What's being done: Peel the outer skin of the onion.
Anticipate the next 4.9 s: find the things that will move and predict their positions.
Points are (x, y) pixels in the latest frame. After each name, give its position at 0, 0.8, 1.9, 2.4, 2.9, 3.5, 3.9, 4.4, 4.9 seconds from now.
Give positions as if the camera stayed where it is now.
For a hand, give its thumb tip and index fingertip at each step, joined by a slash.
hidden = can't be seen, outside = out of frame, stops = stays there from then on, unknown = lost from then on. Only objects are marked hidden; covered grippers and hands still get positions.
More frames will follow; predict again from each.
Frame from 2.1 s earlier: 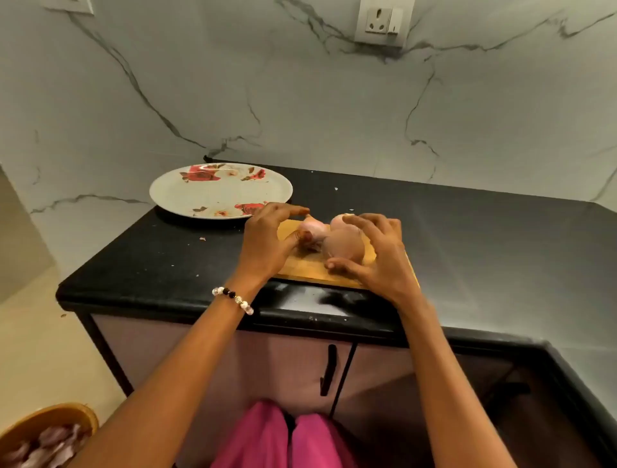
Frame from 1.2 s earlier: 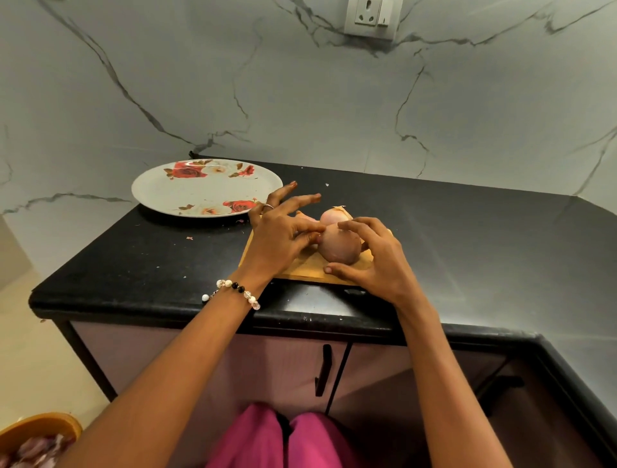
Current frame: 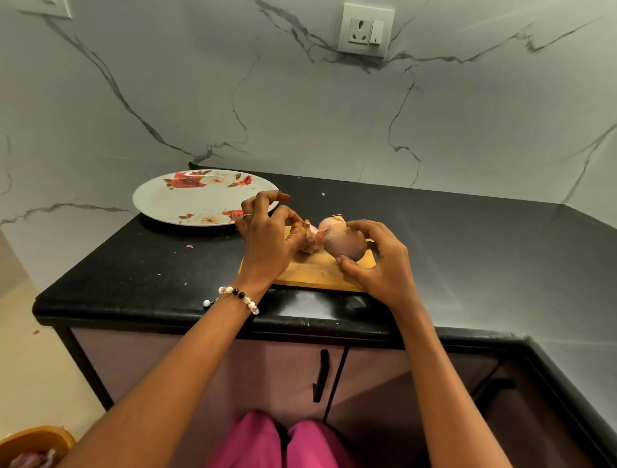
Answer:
left hand: (299, 226)/(294, 224) (325, 239)/(323, 231) (314, 226)/(312, 218) (322, 232)/(320, 232) (323, 231)/(322, 223) (324, 232)/(332, 221) (328, 234)/(332, 231) (330, 237)/(332, 229) (332, 234)/(338, 218)
right hand: (338, 258)/(347, 227) (340, 261)/(346, 225) (347, 259)/(353, 224) (343, 263)/(345, 227) (347, 262)/(352, 225) (345, 262)/(346, 226) (334, 268)/(342, 230) (350, 243)/(354, 226) (342, 258)/(356, 221)

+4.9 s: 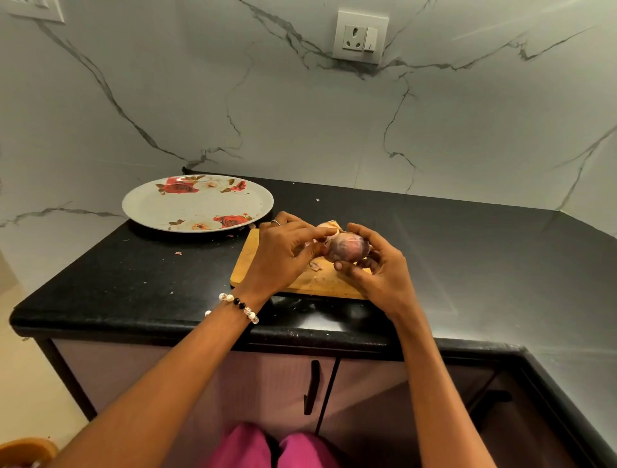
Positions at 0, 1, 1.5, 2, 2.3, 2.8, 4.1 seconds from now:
left hand: (323, 242)/(329, 225) (319, 245)/(323, 235) (326, 254)/(326, 230) (320, 250)/(321, 234) (309, 239)/(314, 232) (331, 257)/(331, 224) (310, 237)/(314, 230)

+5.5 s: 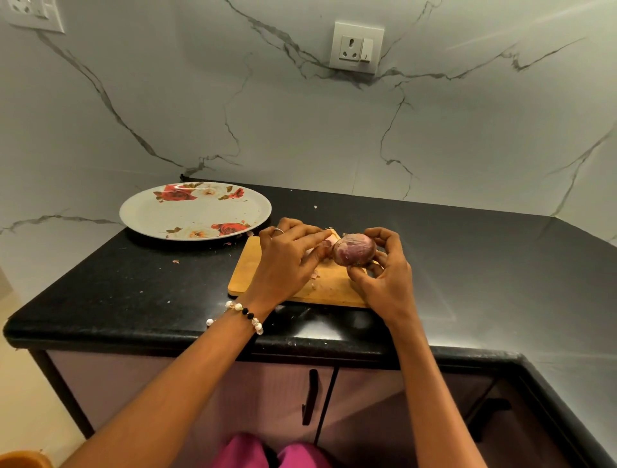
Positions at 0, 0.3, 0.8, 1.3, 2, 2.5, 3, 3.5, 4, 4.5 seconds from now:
red onion with dark patchy skin: (354, 250) (350, 251) (351, 254) (357, 253) (348, 261) (364, 248) (372, 243) (376, 242) (372, 244) (362, 249)
left hand: (324, 245)/(327, 229) (331, 252)/(335, 233) (318, 241)/(320, 236) (325, 243)/(328, 233) (326, 237)/(324, 238) (319, 238)/(323, 220) (323, 247)/(327, 230) (323, 249)/(328, 238) (337, 242)/(326, 249) (333, 248)/(335, 227)
right hand: (345, 270)/(364, 234) (344, 271)/(358, 236) (342, 273)/(359, 240) (351, 267)/(369, 235) (336, 278)/(358, 247) (354, 265)/(377, 236) (360, 258)/(387, 231) (363, 258)/(390, 232) (359, 258)/(386, 232) (355, 263)/(374, 234)

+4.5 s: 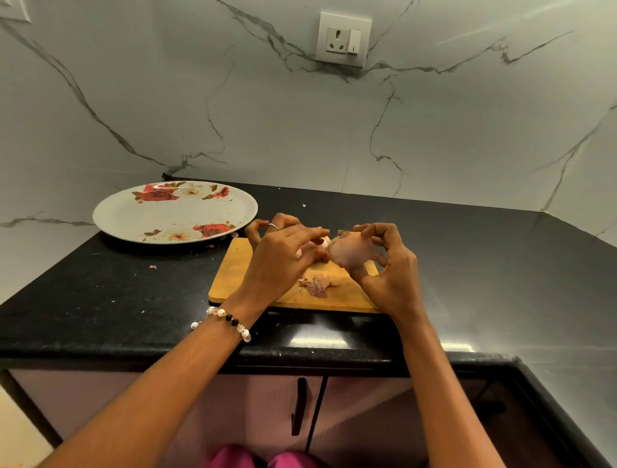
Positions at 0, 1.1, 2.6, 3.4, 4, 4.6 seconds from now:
left hand: (321, 249)/(322, 227) (329, 254)/(330, 231) (317, 242)/(320, 229) (328, 249)/(323, 244) (318, 245)/(322, 230) (317, 242)/(312, 242)
right hand: (344, 265)/(363, 234) (342, 263)/(348, 230) (342, 262)/(348, 228) (336, 264)/(357, 223) stops

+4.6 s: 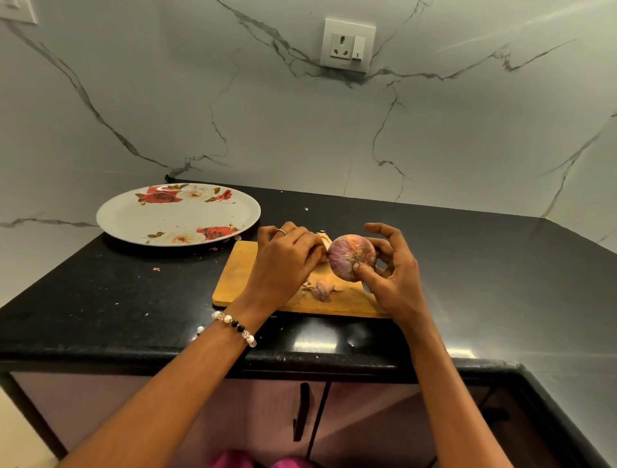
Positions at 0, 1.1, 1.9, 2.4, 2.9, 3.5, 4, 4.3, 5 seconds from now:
left hand: (321, 246)/(316, 245) (322, 254)/(324, 239) (321, 255)/(316, 248) (326, 253)/(322, 250) (311, 243)/(321, 236) (339, 258)/(346, 233) (335, 254)/(332, 243) (338, 254)/(334, 242) (333, 258)/(332, 257)
right hand: (351, 266)/(365, 229) (338, 280)/(346, 235) (338, 274)/(346, 238) (360, 249)/(350, 248) (364, 243)/(356, 243) (366, 240)/(356, 257) (360, 243)/(350, 260) (358, 245)/(350, 257) (356, 249)/(358, 250)

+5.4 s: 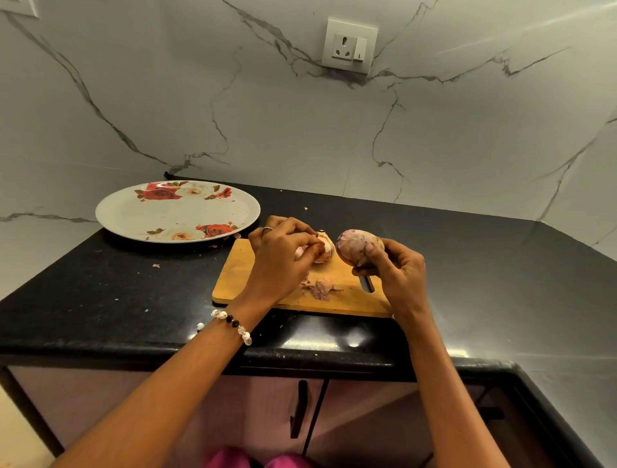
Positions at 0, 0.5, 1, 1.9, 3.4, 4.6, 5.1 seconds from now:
red onion with dark patchy skin: (359, 248) (352, 257) (349, 262) (352, 256) (351, 250) (351, 258) (360, 248)
left hand: (320, 245)/(317, 241) (335, 259)/(340, 234) (331, 266)/(335, 243) (332, 258)/(334, 235) (323, 248)/(325, 233) (331, 260)/(335, 245) (335, 255)/(336, 240)
right hand: (365, 242)/(361, 241) (348, 262)/(352, 240) (349, 261)/(350, 246) (365, 249)/(355, 239) (356, 253)/(358, 233) (363, 244)/(350, 246) (378, 237)/(361, 242)

